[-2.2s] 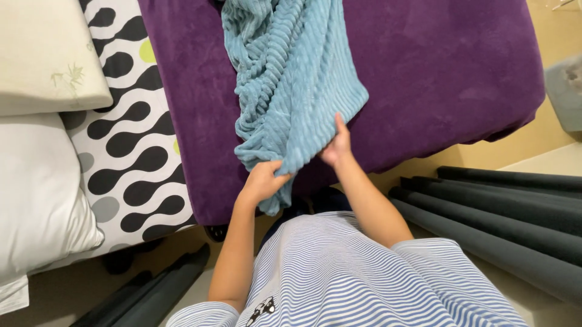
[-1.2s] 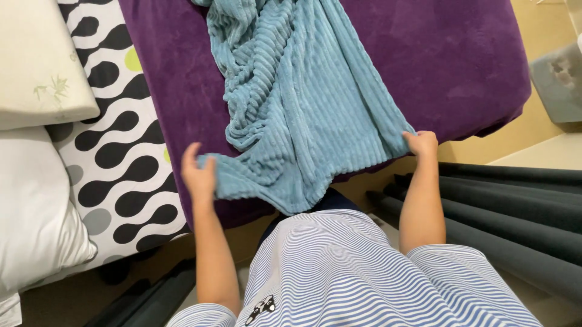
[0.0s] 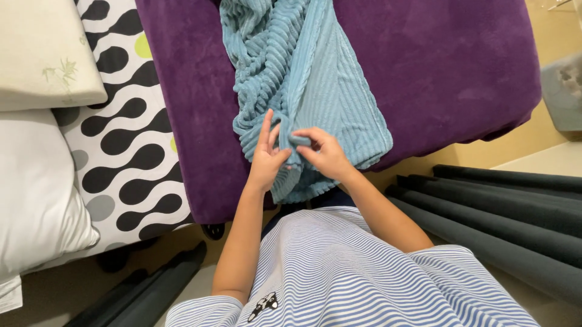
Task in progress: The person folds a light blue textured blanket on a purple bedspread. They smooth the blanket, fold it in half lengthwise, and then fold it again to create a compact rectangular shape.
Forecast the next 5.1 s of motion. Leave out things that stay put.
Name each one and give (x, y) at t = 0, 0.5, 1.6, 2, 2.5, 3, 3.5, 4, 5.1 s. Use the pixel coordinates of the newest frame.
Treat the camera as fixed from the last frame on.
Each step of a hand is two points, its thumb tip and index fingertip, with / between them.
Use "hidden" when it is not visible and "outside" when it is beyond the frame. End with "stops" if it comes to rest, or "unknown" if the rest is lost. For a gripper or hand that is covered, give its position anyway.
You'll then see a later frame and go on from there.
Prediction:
light blue ribbed blanket: (302, 86) (300, 91) (284, 52) (286, 58) (287, 57) (286, 56) (286, 59) (293, 60) (346, 36)
left hand: (289, 152)/(268, 112) (287, 144)/(269, 110) (281, 145)/(276, 121) (291, 138)/(287, 142) (285, 141)/(272, 125) (314, 161)/(315, 142) (335, 190)/(342, 169) (345, 178)/(350, 169) (376, 28)/outside
right hand: (298, 153)/(293, 137) (298, 148)/(300, 140) (290, 146)/(296, 138) (282, 164)/(290, 149) (292, 196)/(295, 181) (295, 128)/(312, 115) (310, 160)/(329, 115) (351, 163)/(362, 128) (425, 151)/(413, 132)

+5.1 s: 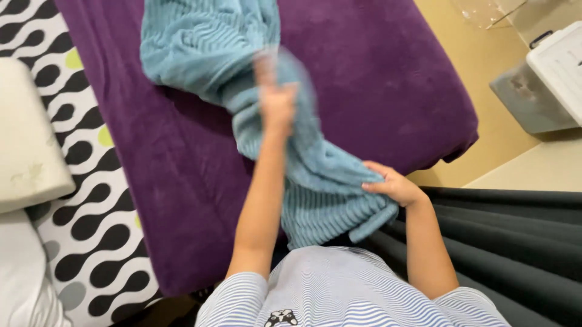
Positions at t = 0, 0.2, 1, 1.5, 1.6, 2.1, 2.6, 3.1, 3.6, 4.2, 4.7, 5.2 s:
light blue ribbed blanket: (264, 100) (302, 91) (290, 86) (269, 69) (266, 71) (264, 72) (258, 74) (264, 76) (268, 81) (279, 84) (276, 84) (265, 80)
left hand: (293, 87)/(268, 55) (367, 105)/(372, 81) (278, 157)/(282, 156) (296, 168)/(286, 149) (329, 181)/(316, 157) (297, 174)/(294, 168) (260, 156)/(260, 154) (253, 150)/(254, 147) (277, 144)/(274, 138) (279, 143)/(276, 134) (237, 117)/(244, 117) (220, 126)/(221, 121)
right hand: (362, 191)/(350, 173) (387, 159)/(379, 145) (382, 144)/(374, 139) (342, 125)/(340, 112) (330, 133)/(326, 114) (316, 134)/(321, 105) (297, 125)/(312, 93) (325, 152)/(331, 140) (333, 137)/(334, 124) (321, 133)/(311, 122) (336, 120)/(334, 113) (313, 97)/(317, 89)

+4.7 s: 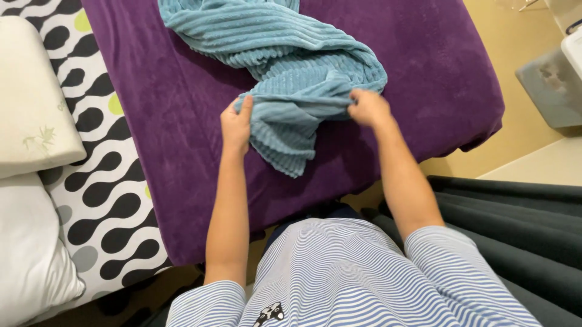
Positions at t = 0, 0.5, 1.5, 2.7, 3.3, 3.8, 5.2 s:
light blue ribbed blanket: (291, 64) (280, 60) (276, 54) (290, 61) (290, 65) (301, 66) (302, 67)
left hand: (250, 97)/(256, 97) (231, 106)/(233, 101) (204, 62)/(199, 49) (315, 123)/(308, 103) (308, 131)/(293, 93) (259, 130)/(258, 120) (274, 134)/(262, 110)
right hand: (351, 105)/(350, 98) (329, 80)/(334, 71) (307, 122)/(315, 116) (339, 118)/(324, 116) (329, 113)/(326, 97) (382, 89)/(393, 76) (380, 67)/(380, 56)

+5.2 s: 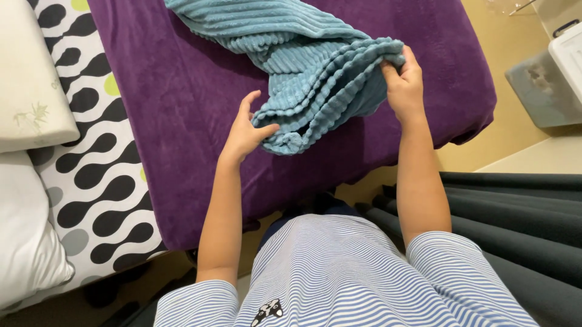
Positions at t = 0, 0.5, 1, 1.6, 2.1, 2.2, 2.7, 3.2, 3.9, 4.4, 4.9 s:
light blue ribbed blanket: (305, 56) (305, 61) (286, 16) (286, 42) (310, 53) (314, 60) (309, 69) (316, 73) stops
left hand: (275, 123)/(263, 99) (243, 137)/(248, 134) (170, 23)/outside (215, 71)/(216, 57) (246, 85)/(255, 72) (248, 87)/(257, 71) (269, 123)/(269, 108) (297, 103)/(290, 85) (277, 119)/(278, 113) (268, 129)/(262, 112) (307, 160)/(309, 141)
right hand: (382, 59)/(382, 47) (392, 79)/(391, 67) unknown

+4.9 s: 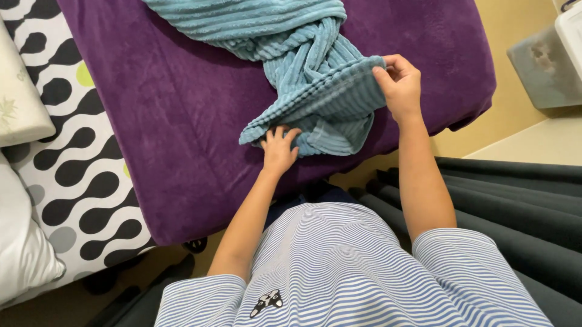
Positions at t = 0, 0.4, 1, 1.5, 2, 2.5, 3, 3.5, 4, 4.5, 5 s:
light blue ribbed blanket: (305, 59) (301, 57) (297, 63) (307, 65) (306, 64) (304, 61) (303, 61) (307, 61) (308, 67) (309, 76) (306, 81)
left hand: (297, 150)/(298, 130) (299, 144)/(296, 132) (295, 150)/(307, 133) (349, 175)/(350, 167) (347, 148)/(344, 144) (332, 135)/(331, 138) (320, 126)/(321, 133) (268, 99)/(260, 97) (284, 114)/(283, 110) (247, 143)/(244, 132) (225, 138)/(238, 133)
right hand: (375, 68)/(374, 64) (364, 50)/(368, 46) (359, 87)/(361, 86) (370, 147)/(370, 139) (360, 154)/(358, 147) (344, 152)/(343, 130) (335, 153)/(335, 135) (416, 137)/(409, 131) (413, 177)/(399, 175) (434, 184)/(422, 181) (432, 165)/(420, 167)

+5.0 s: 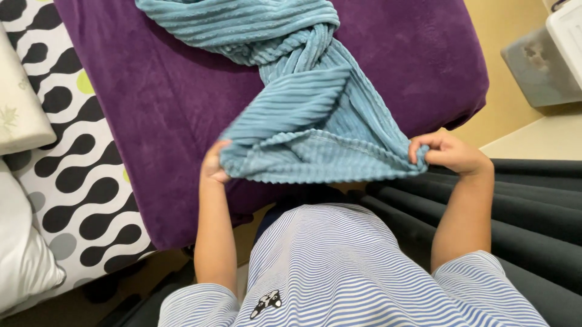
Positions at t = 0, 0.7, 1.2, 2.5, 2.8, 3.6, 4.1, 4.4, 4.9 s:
light blue ribbed blanket: (302, 80) (292, 98) (288, 92) (255, 77) (252, 76) (231, 76) (235, 86) (230, 81) (228, 68)
left hand: (223, 138)/(236, 134) (191, 197)/(195, 197) (246, 145)/(225, 132) (200, 181)/(193, 178) (201, 133)/(181, 126) (156, 145)/(159, 138) (181, 158)/(176, 160) (211, 123)/(195, 121) (200, 79)/(175, 90)
right hand: (429, 161)/(417, 163) (392, 145)/(383, 145) (365, 132)/(359, 125) (337, 102)/(337, 95) (321, 95)/(323, 87) (347, 100)/(341, 97) (337, 131)/(333, 126) (294, 82)/(296, 75) (272, 64)/(273, 56)

